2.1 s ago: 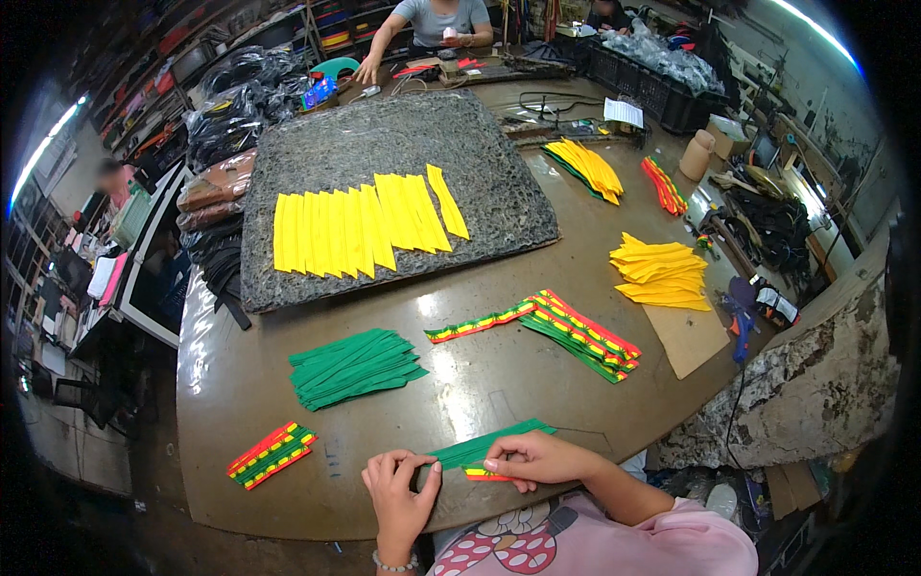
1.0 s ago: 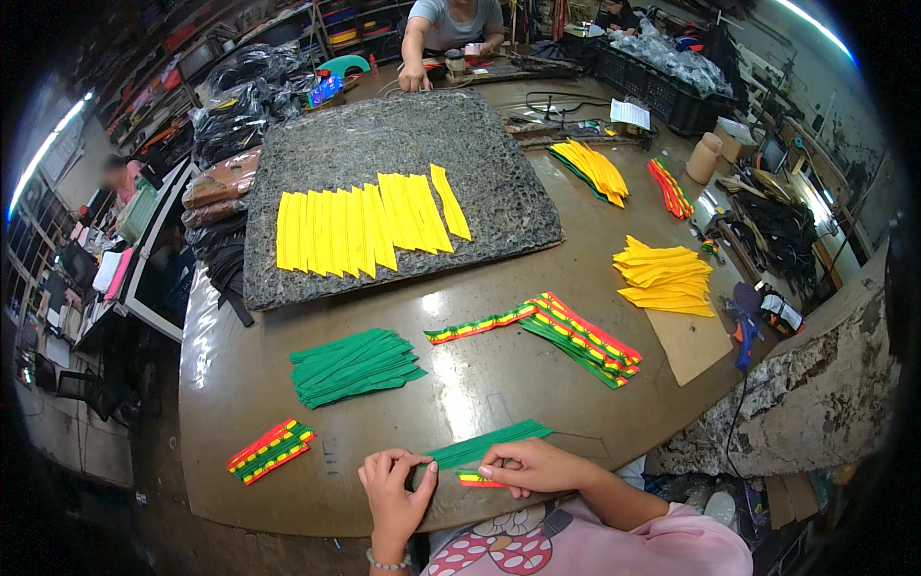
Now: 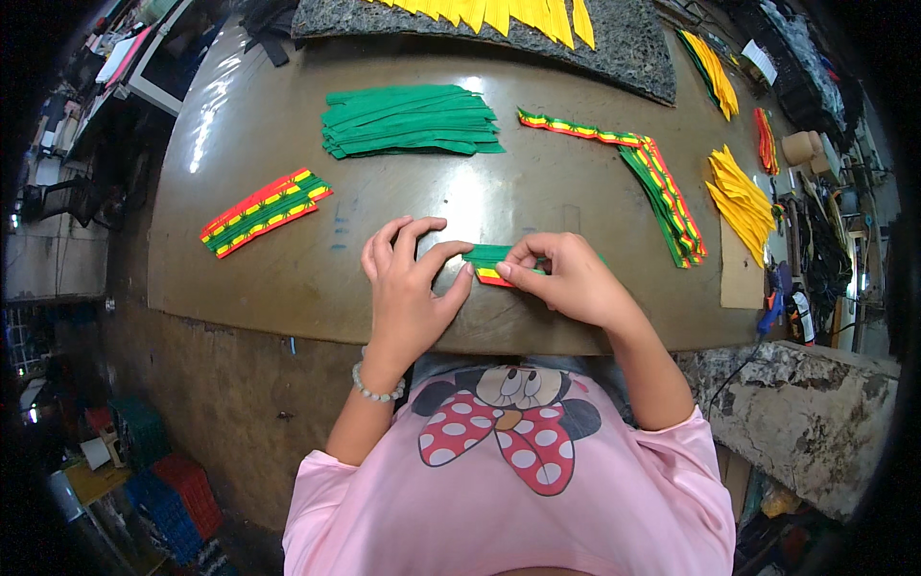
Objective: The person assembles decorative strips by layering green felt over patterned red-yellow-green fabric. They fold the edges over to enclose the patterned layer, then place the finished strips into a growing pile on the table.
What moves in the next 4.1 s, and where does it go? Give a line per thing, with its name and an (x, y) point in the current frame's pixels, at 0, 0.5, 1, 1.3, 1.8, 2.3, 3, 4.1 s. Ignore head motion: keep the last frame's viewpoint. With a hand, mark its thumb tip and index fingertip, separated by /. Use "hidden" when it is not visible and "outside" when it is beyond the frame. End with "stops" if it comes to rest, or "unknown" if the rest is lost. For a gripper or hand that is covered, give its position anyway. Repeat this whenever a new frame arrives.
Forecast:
green fabric strip: (530, 259) (495, 227) (542, 261) (554, 269) (549, 274) (549, 275) (542, 274) (540, 274)
red-yellow-green patterned ribbon: (509, 279) (685, 253) (682, 321) (633, 322) (534, 296) (534, 297) (549, 293) (549, 290)
left hand: (464, 271)/(462, 253) (502, 317)/(482, 305) (567, 327)/(560, 280) (498, 296)/(498, 275) (478, 297)/(486, 277) (478, 297)/(487, 278) (481, 296)/(487, 278) (507, 328)/(532, 296)
right hand: (502, 274)/(513, 277) (698, 206)/(687, 208) (685, 291)/(680, 296) (632, 315)/(631, 311) (515, 293)/(521, 295) (517, 295)/(527, 300) (541, 288)/(559, 287) (542, 288)/(558, 290)

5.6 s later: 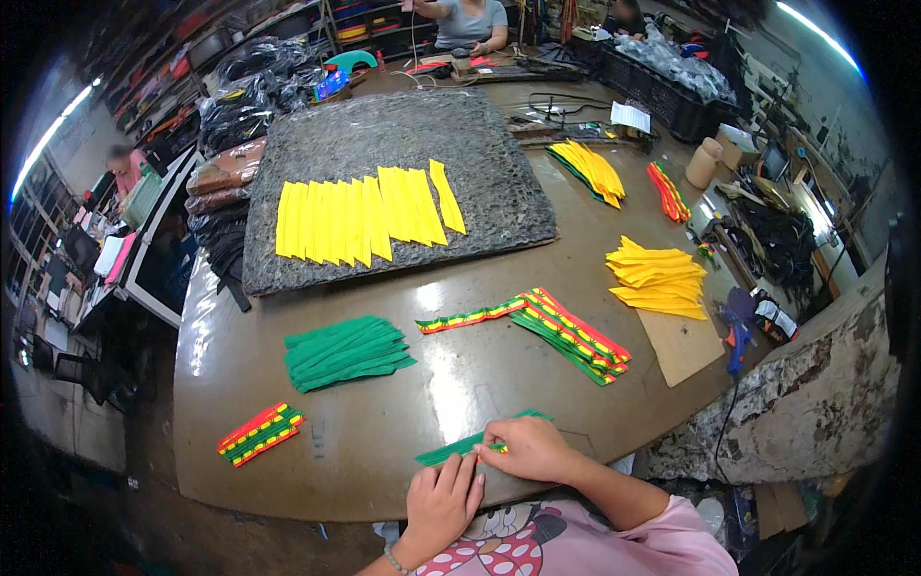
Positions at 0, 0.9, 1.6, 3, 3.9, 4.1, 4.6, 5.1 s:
left hand: (480, 479)/(472, 454) (477, 484)/(468, 458) (475, 486)/(468, 458) (486, 482)/(475, 454) (500, 479)/(490, 448) (501, 480)/(491, 448) (501, 477)/(496, 445) (518, 467)/(508, 436)
right hand: (477, 452)/(490, 447) (473, 454)/(485, 447) (472, 454)/(484, 448) (505, 443)/(522, 438) (522, 432)/(540, 425) (523, 430)/(541, 425) (520, 427)/(540, 422) (536, 424)/(554, 422)

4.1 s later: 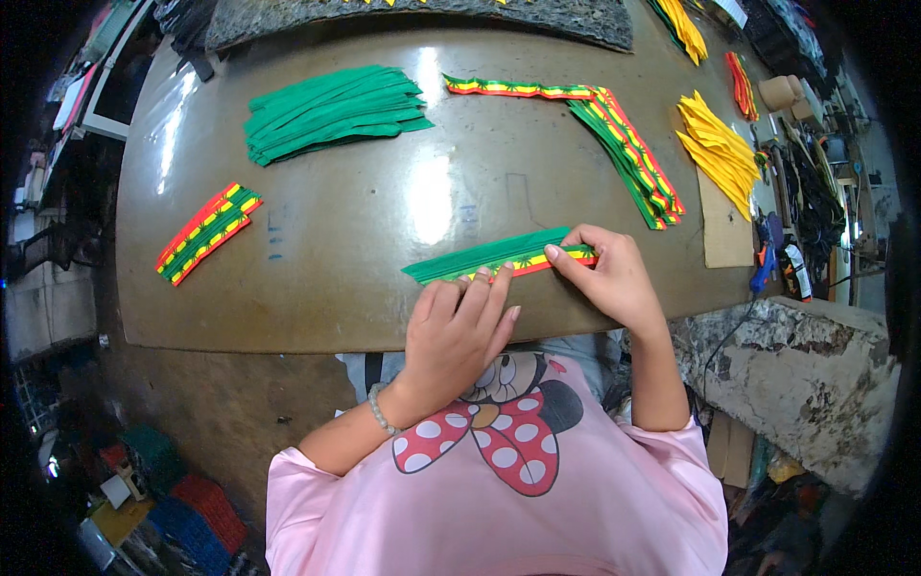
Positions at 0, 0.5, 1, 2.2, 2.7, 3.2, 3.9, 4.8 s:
green fabric strip: (491, 252) (491, 252) (490, 251) (487, 256) (485, 255) (487, 252) (496, 246) (480, 273)
red-yellow-green patterned ribbon: (517, 266) (517, 265) (514, 263) (517, 266) (514, 269) (516, 267) (507, 263) (470, 252)
left hand: (508, 312)/(508, 266) (510, 308)/(516, 263) (532, 299)/(532, 254) (553, 291)/(553, 248) (548, 294)/(551, 249) (550, 291)/(555, 248) (499, 260)/(488, 233) (415, 279)/(417, 259)
right hand: (549, 252)/(565, 253) (545, 247)/(564, 248) (564, 249)/(580, 253) (571, 251)/(584, 246) (576, 243)/(588, 245) (592, 244)/(596, 232) (576, 261)/(574, 235) (495, 140)/(501, 123)

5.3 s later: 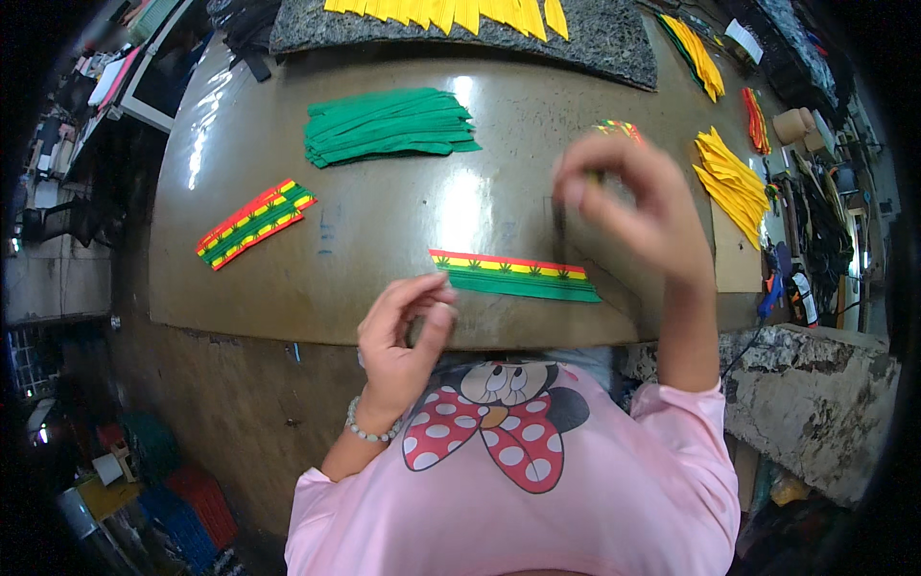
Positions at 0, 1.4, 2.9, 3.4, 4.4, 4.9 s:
green fabric strip: (518, 285) (507, 288) (510, 287) (503, 288) (506, 289) (498, 285)
red-yellow-green patterned ribbon: (593, 179) (504, 302) (507, 297) (501, 300) stops
left hand: (451, 314)/(445, 286) (445, 291)/(440, 268) (445, 298)/(448, 269) (446, 301)/(447, 268) (444, 296)/(445, 270) (446, 308)/(459, 284)
right hand: (558, 202)/(547, 176) (473, 295)/(490, 300) (473, 293)/(483, 299) (474, 297)/(491, 295) (471, 294)/(490, 300) (467, 291)/(483, 297)

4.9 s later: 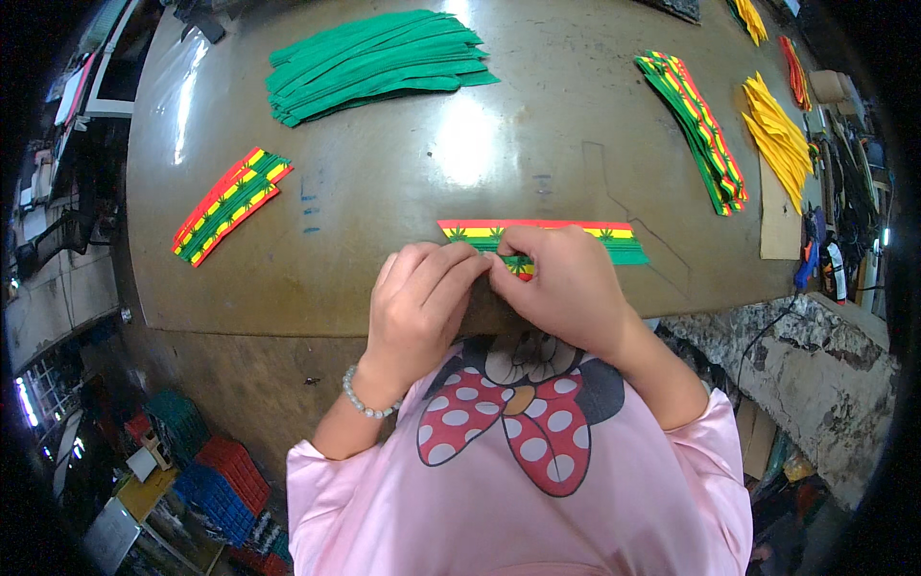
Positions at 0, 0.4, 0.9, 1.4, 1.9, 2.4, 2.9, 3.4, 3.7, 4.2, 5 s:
green fabric strip: (527, 251) (543, 248) (545, 247) (542, 243) stops
red-yellow-green patterned ribbon: (525, 269) (552, 266) (556, 264) (555, 258) (551, 263) (549, 261) (554, 256) stops
left hand: (465, 280)/(481, 253) (463, 297)/(483, 261) (472, 295)/(491, 255) (495, 298)/(508, 256) (527, 318)/(520, 262) (531, 307)/(522, 257) (544, 297)/(535, 252) (550, 301)/(547, 250) (547, 298)/(551, 253) (570, 304)/(565, 253) (568, 300)/(585, 252)
right hand: (490, 260)/(509, 263) (520, 259)/(547, 264) (529, 258)/(550, 258) (522, 253)/(545, 252) (563, 255)/(586, 254) (562, 253)/(587, 258) (557, 247)/(581, 250) (588, 255)/(612, 253) (588, 253)/(613, 255) (588, 253)/(605, 252) (600, 249)/(618, 252)

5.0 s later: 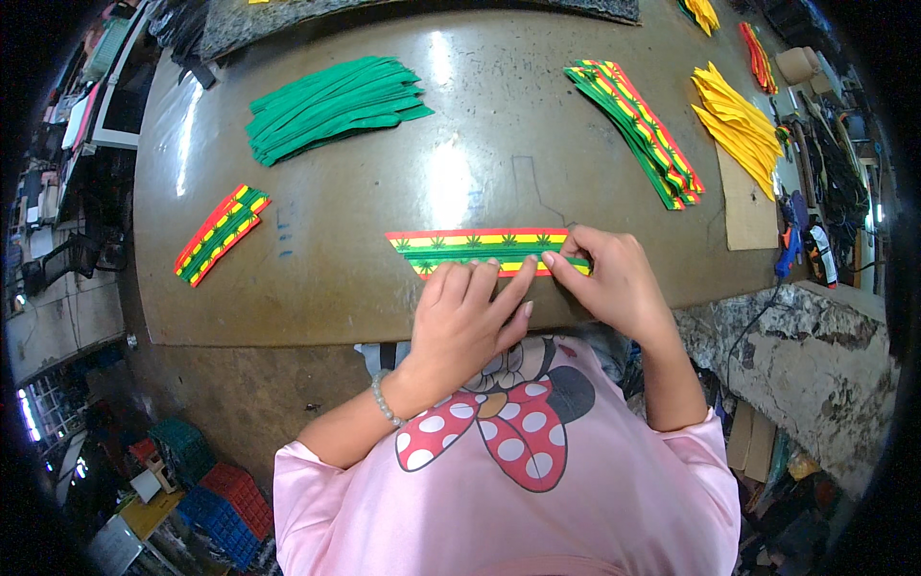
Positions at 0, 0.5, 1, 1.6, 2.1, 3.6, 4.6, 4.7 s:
left hand: (522, 308)/(531, 261) (534, 303)/(535, 260) (543, 311)/(546, 265) (564, 315)/(558, 261) (561, 313)/(565, 262) (444, 301)/(444, 275) (440, 271)/(421, 239) (437, 271)/(420, 244)
right hand: (548, 257)/(570, 259) (567, 261)/(585, 266) (566, 261)/(588, 269) (584, 259)/(597, 264) (586, 258)/(607, 266) (536, 287)/(538, 259) (564, 247)/(567, 214) (554, 248)/(557, 217)

